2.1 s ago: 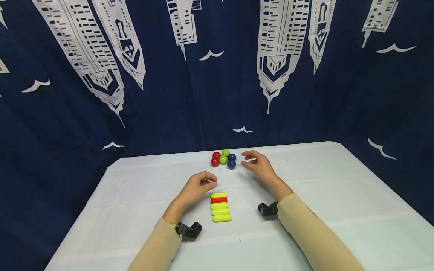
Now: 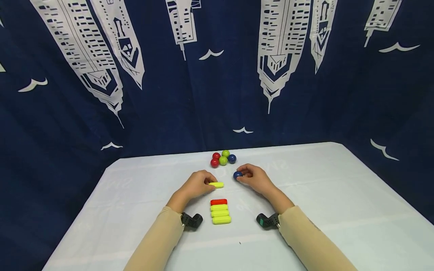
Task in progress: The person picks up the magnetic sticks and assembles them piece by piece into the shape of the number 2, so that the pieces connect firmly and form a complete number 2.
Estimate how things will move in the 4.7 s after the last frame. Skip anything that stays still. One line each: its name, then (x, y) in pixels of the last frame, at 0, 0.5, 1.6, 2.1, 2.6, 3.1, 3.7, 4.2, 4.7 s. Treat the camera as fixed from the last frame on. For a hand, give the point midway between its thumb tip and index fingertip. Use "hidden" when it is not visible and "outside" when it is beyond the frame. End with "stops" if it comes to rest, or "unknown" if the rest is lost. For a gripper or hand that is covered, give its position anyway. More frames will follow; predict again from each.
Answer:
yellow magnetic stick: (216, 184) (220, 176) (223, 179) stops
red magnetic ball: (215, 163) (215, 163) (215, 163) (215, 163) (214, 163) (214, 164) (213, 178) stops
left hand: (221, 186) (223, 178) (225, 178) (215, 165) (218, 163) (218, 165) (219, 179) stops

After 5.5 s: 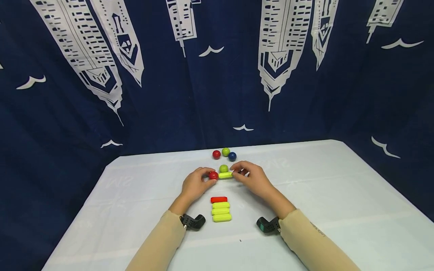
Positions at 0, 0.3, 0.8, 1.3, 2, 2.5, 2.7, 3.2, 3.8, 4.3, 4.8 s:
red magnetic stick: (219, 199) (219, 199) (219, 199) (220, 198) (237, 182) (240, 181) (240, 181) (242, 180) (242, 179) (240, 183) (240, 184)
right hand: (236, 172) (225, 190) (224, 196) (226, 197) (242, 185) (247, 184) (248, 184) (249, 183) (248, 182) (243, 183) (243, 185)

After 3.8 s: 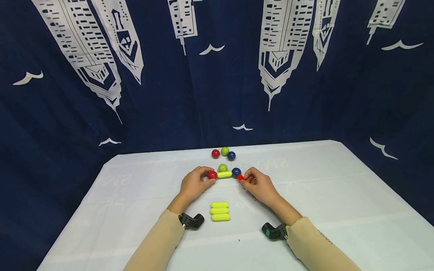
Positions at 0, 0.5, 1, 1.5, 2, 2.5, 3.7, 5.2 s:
green magnetic ball: (223, 168) (223, 168) (223, 168) (223, 168) (223, 168) (223, 168) (224, 166) (240, 194)
right hand: (247, 181) (242, 183) (242, 185) (242, 185) (240, 184) (243, 170) (228, 164) (245, 193)

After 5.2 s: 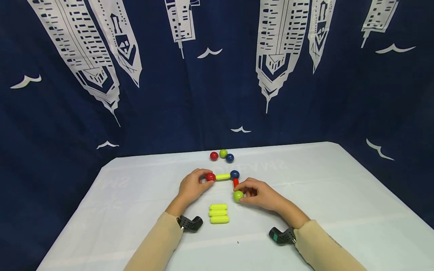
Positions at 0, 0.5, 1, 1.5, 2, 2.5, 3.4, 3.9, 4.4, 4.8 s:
left hand: (217, 177) (217, 177) (217, 177) (217, 177) (217, 177) (217, 177) (216, 175) (213, 176) (222, 204) (221, 206)
right hand: (243, 195) (243, 191) (244, 171) (241, 174) (241, 173) (242, 172) (243, 194) (244, 191) stops

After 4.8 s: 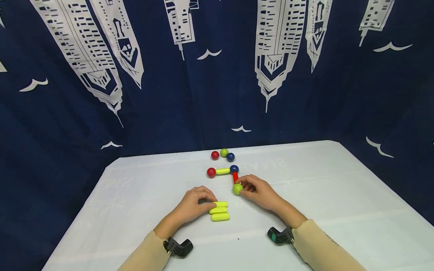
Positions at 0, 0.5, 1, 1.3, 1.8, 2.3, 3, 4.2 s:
yellow magnetic stick: (220, 204) (218, 205) (215, 196) (223, 190) stops
left hand: (221, 204) (220, 204) (217, 196) (225, 190) (224, 191) (225, 191) (226, 190) (211, 171)

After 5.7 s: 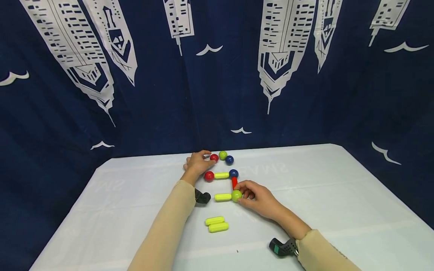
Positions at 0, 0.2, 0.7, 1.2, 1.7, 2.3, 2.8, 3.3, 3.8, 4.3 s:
red magnetic ball: (214, 158) (214, 158) (210, 157) (198, 170) (203, 194) (206, 198) (210, 198) stops
left hand: (218, 158) (218, 158) (214, 158) (203, 171) (207, 195) (209, 198) (213, 198) (212, 198) (208, 196) (210, 208)

